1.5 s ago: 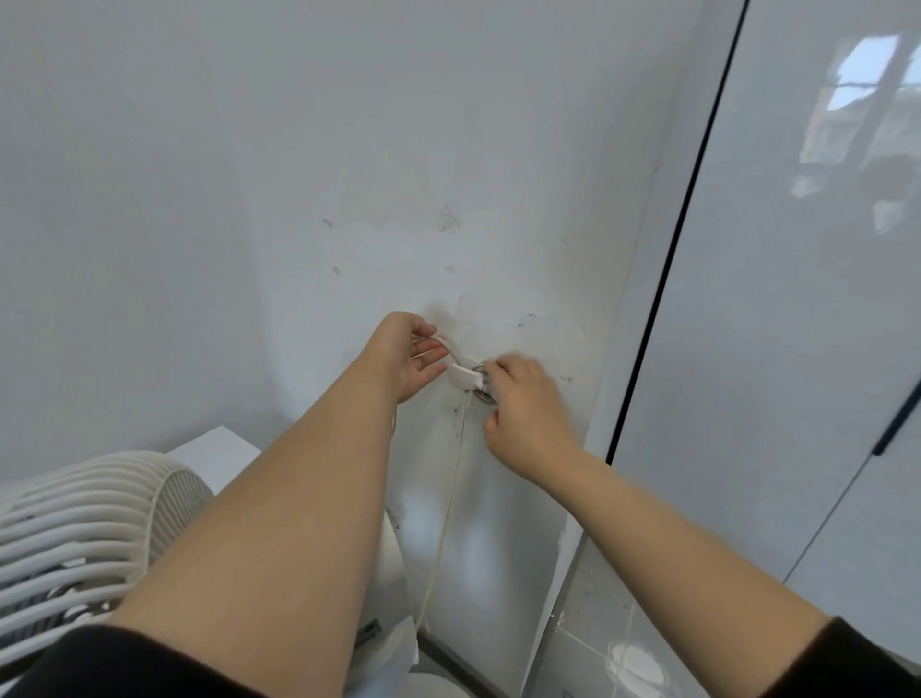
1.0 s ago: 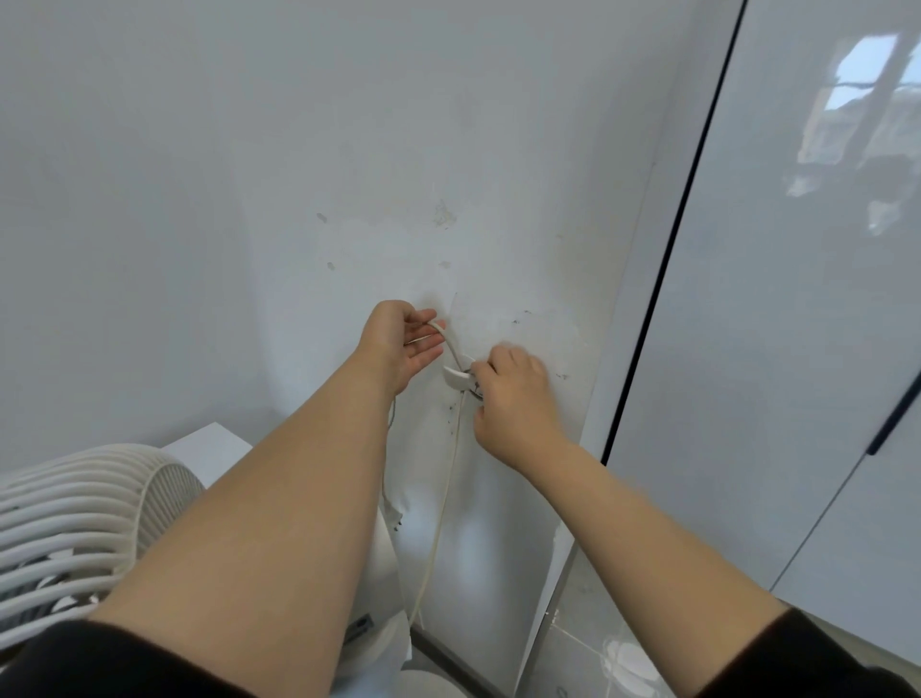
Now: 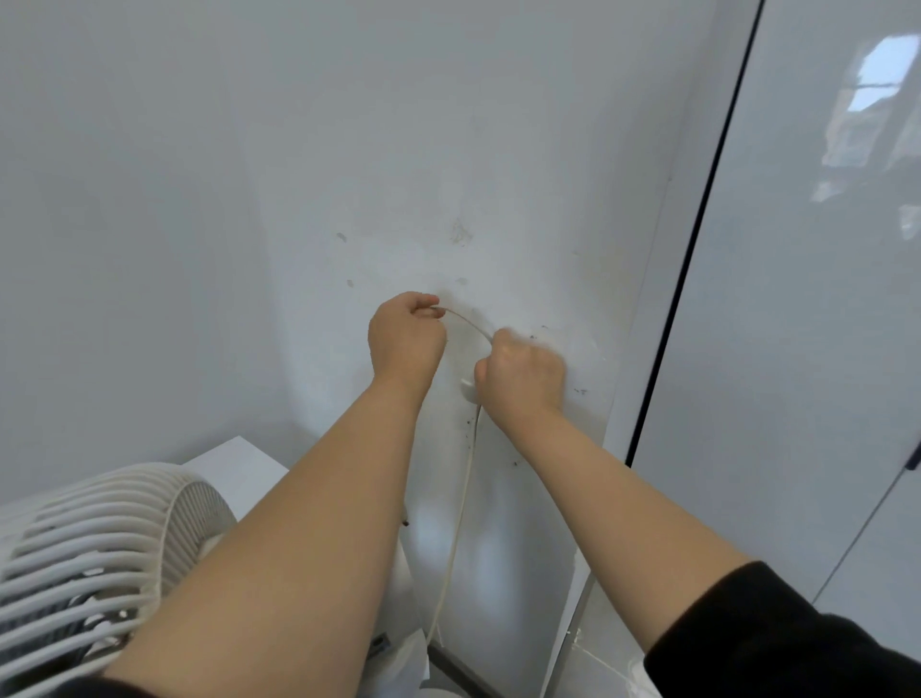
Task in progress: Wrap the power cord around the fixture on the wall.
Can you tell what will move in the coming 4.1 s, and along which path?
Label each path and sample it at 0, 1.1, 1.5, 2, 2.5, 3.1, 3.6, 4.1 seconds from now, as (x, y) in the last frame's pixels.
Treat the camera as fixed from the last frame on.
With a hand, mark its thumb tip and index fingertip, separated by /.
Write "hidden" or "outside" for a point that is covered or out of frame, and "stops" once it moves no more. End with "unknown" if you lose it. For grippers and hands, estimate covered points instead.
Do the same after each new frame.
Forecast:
white power cord with plug: (482, 332) (495, 340) (486, 348) (489, 342) (499, 330) (495, 379) (505, 373) (508, 372)
left hand: (422, 326)/(437, 302) (425, 264)/(406, 330) (361, 315)/(373, 368) (394, 308)/(408, 307) (451, 355)/(452, 345) (445, 468)/(466, 483) (435, 457)/(471, 486) (473, 442)/(477, 454)
right hand: (496, 381)/(502, 375) (513, 350)/(509, 362) (516, 351)/(512, 363) (519, 352)/(510, 364) (518, 353)/(507, 363) (523, 370)/(502, 374) (579, 315)/(562, 316) (621, 346)/(602, 354)

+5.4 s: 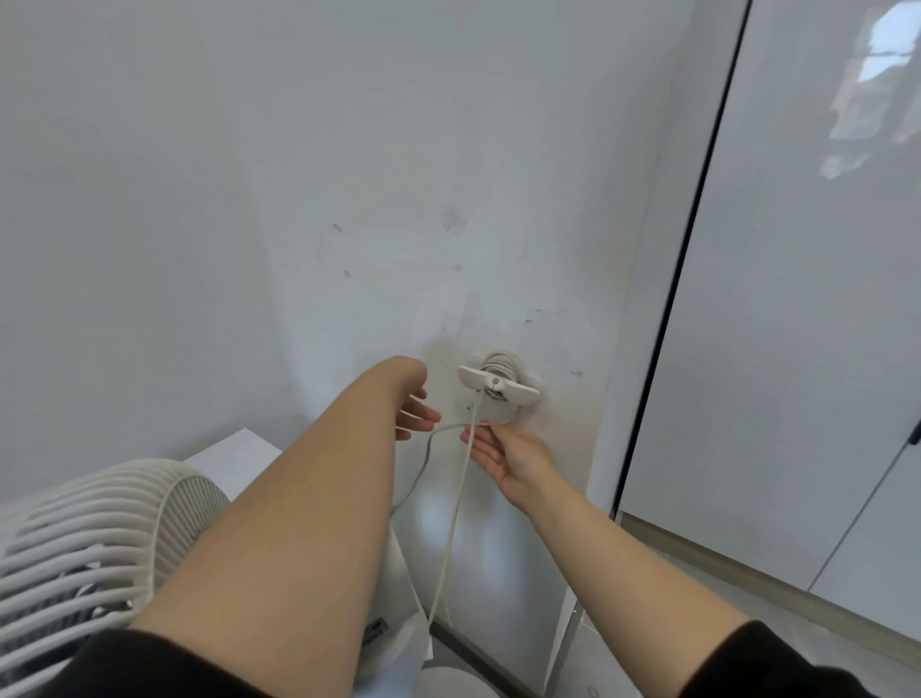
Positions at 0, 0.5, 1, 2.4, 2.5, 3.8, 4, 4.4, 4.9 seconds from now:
white power cord with plug: (499, 368) (500, 360) (501, 364) (469, 315) (482, 302) (498, 362) (504, 365) (498, 364) (475, 361)
left hand: (414, 383)/(428, 401) (442, 351)/(429, 382) (416, 322)/(435, 347) (403, 341)/(406, 320) (389, 334)/(390, 343) (458, 380)/(486, 359) (462, 389)/(485, 362) (455, 388)/(474, 355) (439, 378)/(464, 355)
right hand: (486, 421)/(477, 424) (495, 403)/(476, 402) (550, 399)/(542, 417) (475, 331)/(491, 370) (496, 332)/(503, 366) (536, 320)/(528, 329) (559, 349)/(555, 359) (533, 356)/(529, 351) (508, 362)/(485, 330)

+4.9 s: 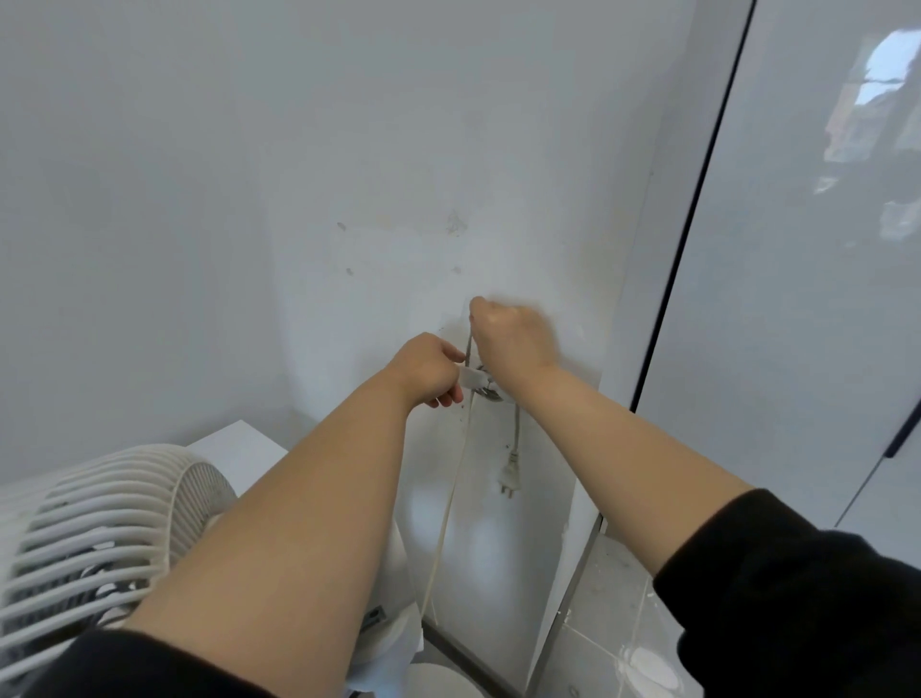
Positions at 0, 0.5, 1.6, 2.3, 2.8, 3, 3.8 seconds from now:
white power cord with plug: (472, 360) (500, 368) (496, 368) (494, 367) (495, 366) (485, 364) (471, 361)
left hand: (436, 375)/(461, 355) (454, 383)/(484, 358) (409, 397)/(413, 391) (433, 365)/(453, 362) (442, 349)/(464, 346) (445, 346)/(464, 342) (402, 306)/(426, 293)
right hand: (504, 363)/(483, 330) (589, 411)/(564, 384) (485, 405)/(469, 398) (501, 418)/(486, 396) (537, 399)/(521, 389) (517, 427)/(496, 375) (506, 392)/(500, 376)

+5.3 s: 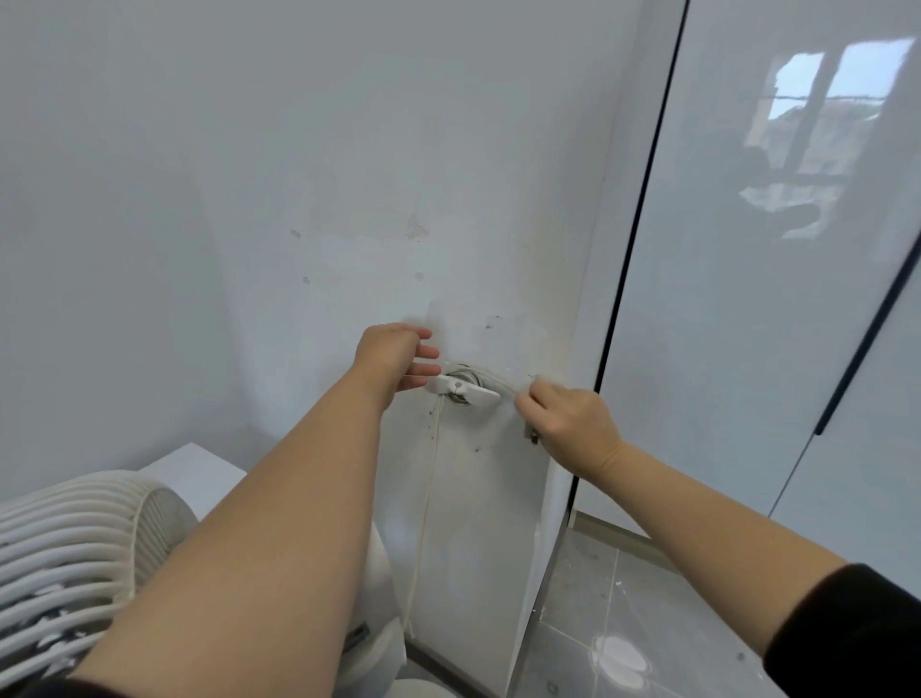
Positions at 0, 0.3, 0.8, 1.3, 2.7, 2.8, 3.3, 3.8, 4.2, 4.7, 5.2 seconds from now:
left hand: (406, 347)/(431, 334) (413, 351)/(435, 348) (395, 361)/(410, 361) (399, 363)/(419, 366) (447, 393)/(442, 392) (440, 395)/(438, 390) (442, 389)/(442, 373) (446, 392)/(453, 364) (443, 388)/(451, 362) (441, 378)/(446, 356) (444, 380)/(445, 357)
right hand: (548, 401)/(537, 409) (536, 427)/(517, 431) (456, 417)/(471, 443) (440, 398)/(443, 390) (481, 436)/(458, 405) (482, 433)/(461, 406) (479, 459)/(467, 411) (469, 393)/(472, 394) (464, 394)/(466, 395) (462, 384)/(468, 391) (458, 405)/(469, 396)

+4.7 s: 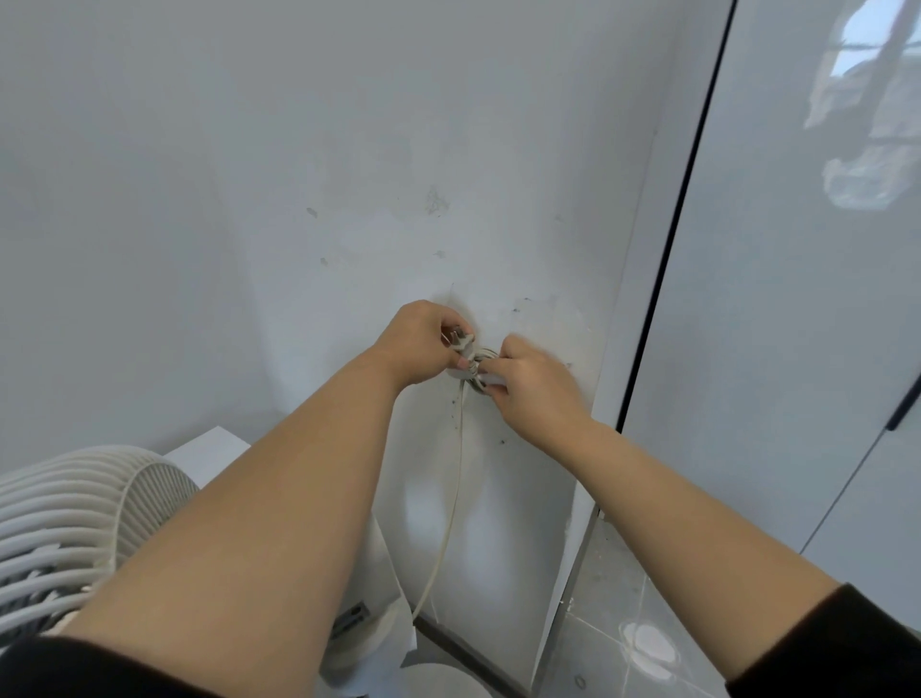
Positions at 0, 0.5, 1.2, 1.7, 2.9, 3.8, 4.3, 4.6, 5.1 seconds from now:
left hand: (464, 366)/(469, 342) (467, 368)/(468, 343) (469, 369)/(463, 348) (475, 364)/(465, 343) (479, 367)/(471, 347) (485, 360)/(471, 341) (482, 365)/(456, 355) (475, 377)/(454, 361) (483, 369)/(434, 369)
right hand: (486, 373)/(493, 380) (482, 394)/(494, 385) (481, 366)/(497, 383) (484, 385)/(499, 366) (481, 378)/(510, 373) (483, 379)/(502, 381) (483, 382)/(500, 402) (506, 369)/(520, 377) (459, 333)/(469, 333)

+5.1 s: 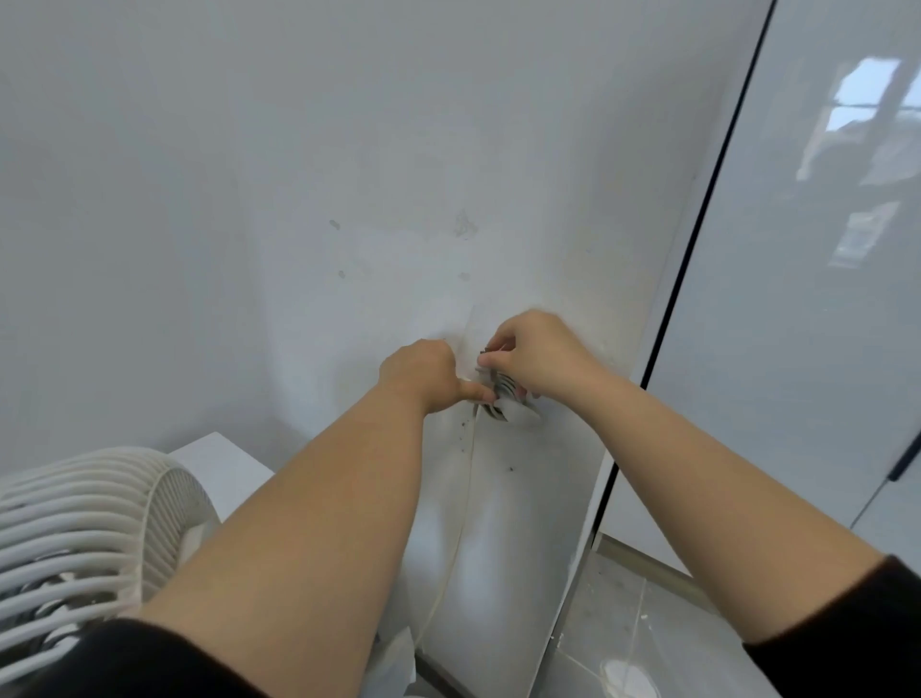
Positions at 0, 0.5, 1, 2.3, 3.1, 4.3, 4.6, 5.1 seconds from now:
left hand: (498, 394)/(447, 390) (480, 404)/(468, 383) (477, 402)/(471, 391) (502, 411)/(471, 394) (501, 404)/(479, 398) (488, 397)/(473, 406) stops
right hand: (477, 356)/(486, 357) (492, 380)/(487, 366) (473, 378)/(492, 361) (484, 377)/(486, 352) (492, 370)/(484, 352) (502, 370)/(505, 354) stops

